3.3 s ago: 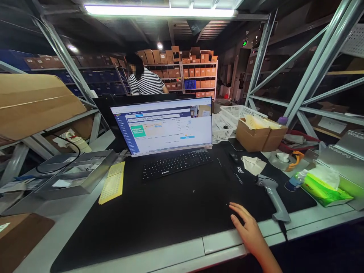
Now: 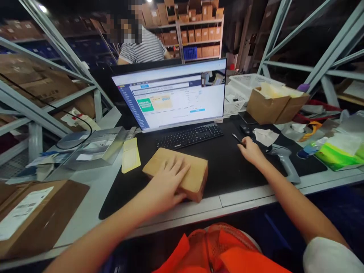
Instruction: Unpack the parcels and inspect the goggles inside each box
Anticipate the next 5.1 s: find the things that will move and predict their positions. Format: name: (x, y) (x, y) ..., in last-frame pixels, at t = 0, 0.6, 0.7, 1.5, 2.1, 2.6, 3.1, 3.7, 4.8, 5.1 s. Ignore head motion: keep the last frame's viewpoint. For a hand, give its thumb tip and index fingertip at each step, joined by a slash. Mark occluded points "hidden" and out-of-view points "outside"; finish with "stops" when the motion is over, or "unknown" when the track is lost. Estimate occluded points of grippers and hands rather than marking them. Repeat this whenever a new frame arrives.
small brown cardboard parcel: (179, 173) (175, 170) (175, 170) (136, 195) (167, 172) (167, 168) (166, 168) (182, 178) (177, 183) (184, 186)
slim black utility knife: (238, 140) (212, 184) (213, 180) (207, 160) (193, 183) (196, 186) (208, 153) (206, 142) (253, 157) (246, 154)
left hand: (184, 193)/(191, 166) (198, 188)/(193, 169) (198, 187)/(193, 168) (105, 205)/(101, 186) (113, 162)/(138, 159) (185, 189)/(178, 175) (184, 190)/(178, 176) (162, 190)/(157, 181) (172, 201)/(174, 197) (183, 175)/(190, 160)
right hand: (238, 147)/(240, 144) (222, 184)/(215, 176) (221, 182)/(214, 175) (206, 156)/(204, 157) (199, 187)/(194, 185) (207, 186)/(203, 181) (219, 157)/(216, 154) (207, 151)/(203, 145) (260, 162)/(257, 157) (221, 160)/(219, 151)

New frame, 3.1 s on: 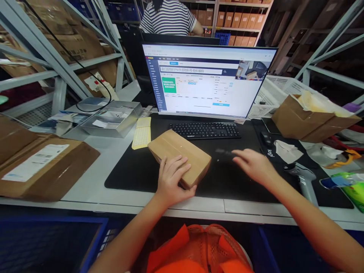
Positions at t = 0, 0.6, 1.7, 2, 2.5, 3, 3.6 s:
small brown cardboard parcel: (180, 157) (195, 171) (191, 176) (195, 180) (193, 180) (193, 176) (194, 172)
slim black utility knife: (225, 153) (230, 142) (275, 171) (267, 165) (256, 157) stops
left hand: (193, 184)/(191, 169) (172, 178)/(169, 168) (182, 194)/(184, 190) (196, 169)/(206, 156) (202, 169)/(219, 155) (203, 154)/(217, 146) (194, 146)/(186, 154)
right hand: (236, 160)/(233, 156) (229, 151)/(223, 143) (283, 178)/(280, 172) (238, 164)/(237, 153) (218, 175)/(222, 154) (219, 174)/(221, 155) (226, 181)/(233, 175)

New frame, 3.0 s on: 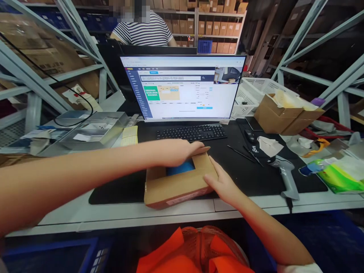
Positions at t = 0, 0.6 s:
left hand: (187, 157)/(201, 148) (178, 150)/(172, 159)
right hand: (204, 175)/(207, 156) (210, 181)/(214, 174)

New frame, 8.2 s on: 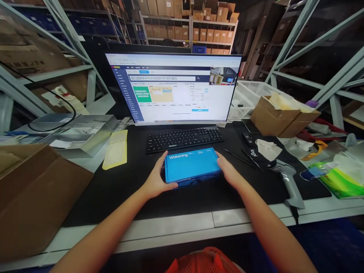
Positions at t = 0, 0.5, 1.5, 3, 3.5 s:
blue goggles box: (193, 167) (184, 163) (191, 166) (196, 171) (196, 162)
left hand: (177, 183)/(166, 151) (166, 175)/(159, 153) (168, 176)/(168, 152) (177, 190)/(180, 180) (174, 186)/(175, 171)
right hand: (218, 156)/(212, 151) (228, 153)/(209, 151) (209, 170)/(215, 148) (217, 139)/(234, 117) (178, 177)/(171, 176)

